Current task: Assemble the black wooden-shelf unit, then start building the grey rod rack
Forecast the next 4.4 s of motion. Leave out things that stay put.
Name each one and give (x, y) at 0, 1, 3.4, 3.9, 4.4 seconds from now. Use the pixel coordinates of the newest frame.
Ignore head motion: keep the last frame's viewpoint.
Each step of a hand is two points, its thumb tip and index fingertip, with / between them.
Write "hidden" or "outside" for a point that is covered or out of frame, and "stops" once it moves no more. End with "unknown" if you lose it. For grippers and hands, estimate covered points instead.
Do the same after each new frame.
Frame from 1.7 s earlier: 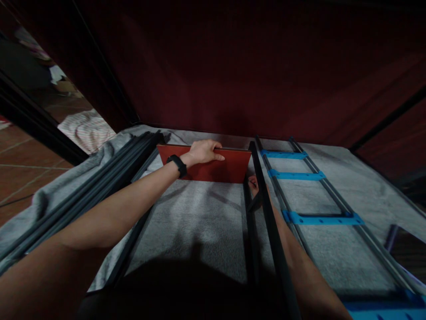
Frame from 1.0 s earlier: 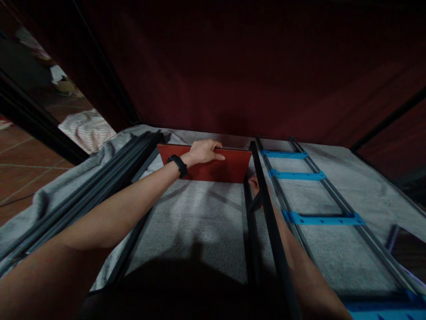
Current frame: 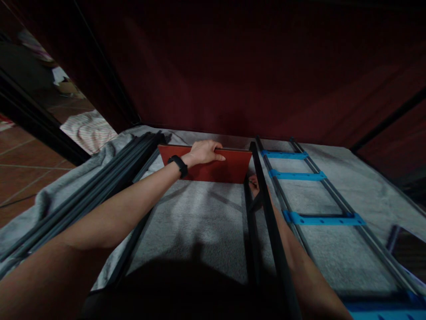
left hand: (225, 158)/(220, 153) (225, 158)/(220, 154) (225, 161)/(220, 156) (225, 162)/(220, 158) (224, 164)/(220, 162)

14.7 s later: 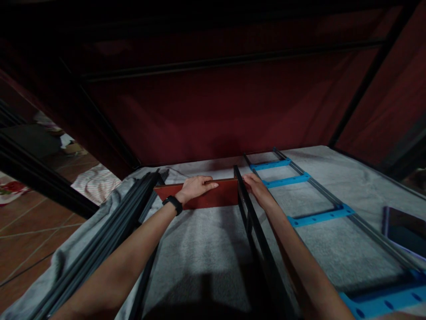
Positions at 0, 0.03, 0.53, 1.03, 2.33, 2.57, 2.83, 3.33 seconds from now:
left hand: (219, 184)/(212, 187) (219, 184)/(212, 187) (218, 184)/(211, 188) (218, 184)/(212, 187) (219, 185)/(212, 187) (218, 186)/(213, 185) (213, 188)/(214, 176) (134, 188)/(148, 191)

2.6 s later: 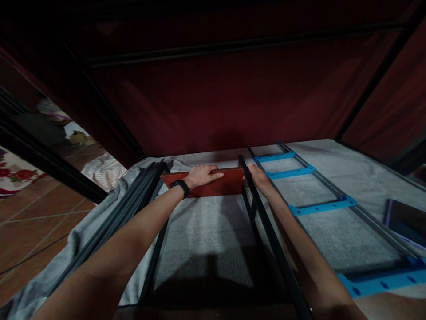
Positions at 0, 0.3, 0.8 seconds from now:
left hand: (223, 175)/(218, 174) (218, 176)/(219, 165) (142, 174)/(154, 179)

